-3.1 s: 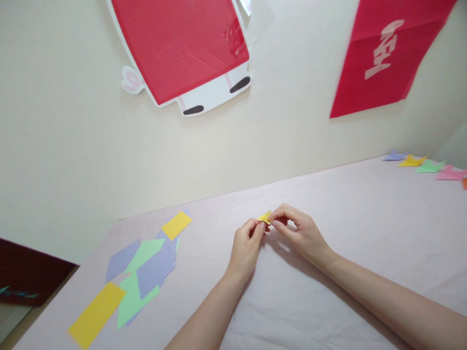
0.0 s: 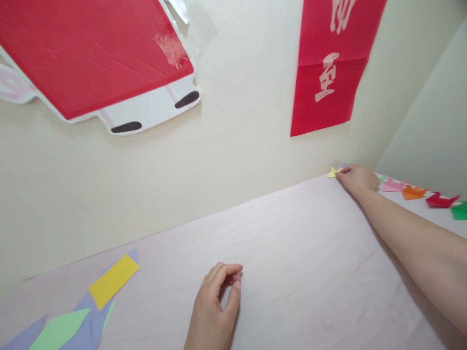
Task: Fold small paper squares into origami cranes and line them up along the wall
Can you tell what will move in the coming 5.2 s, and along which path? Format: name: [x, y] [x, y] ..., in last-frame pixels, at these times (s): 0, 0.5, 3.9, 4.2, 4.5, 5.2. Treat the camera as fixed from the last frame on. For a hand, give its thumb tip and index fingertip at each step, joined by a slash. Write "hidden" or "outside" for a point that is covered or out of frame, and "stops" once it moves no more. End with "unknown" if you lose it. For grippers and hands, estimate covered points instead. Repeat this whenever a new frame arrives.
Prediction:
light green paper square: [60, 330] [60, 330] [60, 330] [60, 330] [60, 335] [111, 270]

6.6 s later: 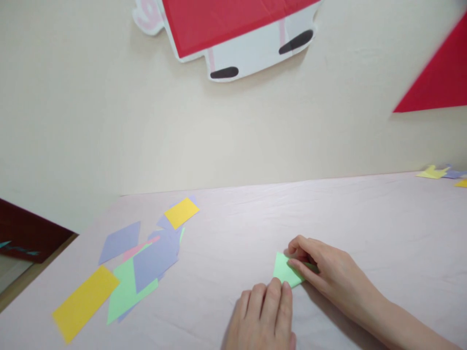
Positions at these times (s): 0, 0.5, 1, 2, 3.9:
left hand: [285, 322]/[288, 288] [293, 318]/[290, 288] [293, 318]/[292, 287] [295, 312]/[294, 290] unknown
right hand: [294, 259]/[290, 259] [290, 256]/[288, 261] [291, 257]/[289, 262] [299, 277]/[289, 266] [301, 270]/[287, 263]

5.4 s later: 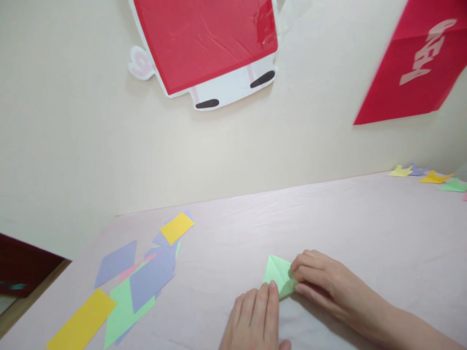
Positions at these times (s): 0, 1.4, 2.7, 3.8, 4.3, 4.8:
left hand: [286, 331]/[274, 287] [288, 322]/[280, 286] [286, 314]/[282, 291] [250, 323]/[257, 312] [281, 324]/[278, 268] [292, 337]/[275, 277]
right hand: [293, 280]/[296, 293] [284, 262]/[278, 268] [304, 277]/[279, 266] [300, 277]/[286, 262] [297, 274]/[290, 284] [294, 278]/[293, 284]

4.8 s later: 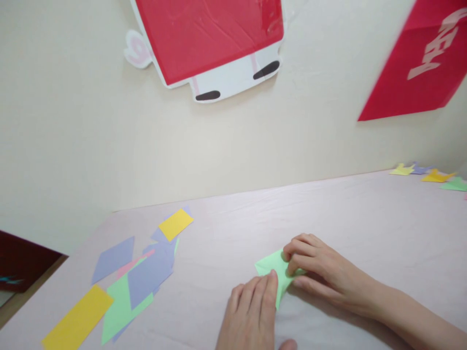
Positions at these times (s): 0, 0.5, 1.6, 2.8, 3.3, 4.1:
left hand: [292, 335]/[275, 275] [282, 325]/[276, 278] [294, 334]/[279, 280] [298, 331]/[280, 284] [296, 334]/[281, 282] [281, 323]/[267, 295]
right hand: [295, 276]/[294, 282] [281, 253]/[280, 260] [280, 252]/[275, 254] [281, 258]/[275, 259] [289, 271]/[273, 258] [307, 268]/[275, 250]

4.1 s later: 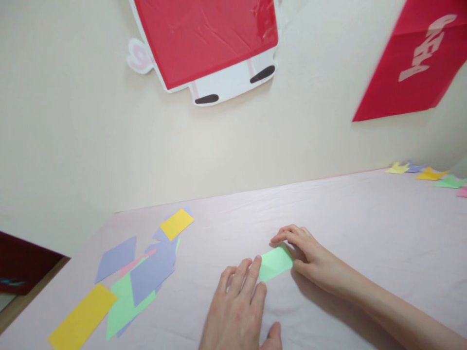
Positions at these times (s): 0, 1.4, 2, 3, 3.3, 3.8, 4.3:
light green paper square: [274, 262] [267, 271] [268, 269] [269, 271] stops
left hand: [279, 317]/[266, 291] [258, 287]/[266, 289] [275, 310]/[276, 286] [294, 327]/[275, 282] [296, 328]/[275, 282] [294, 327]/[275, 283] [295, 328]/[276, 286]
right hand: [304, 264]/[273, 248] [289, 285]/[278, 288] [277, 258]/[274, 263] [278, 258]/[272, 260] [277, 258]/[273, 263] [278, 270]/[270, 265] [295, 276]/[270, 262]

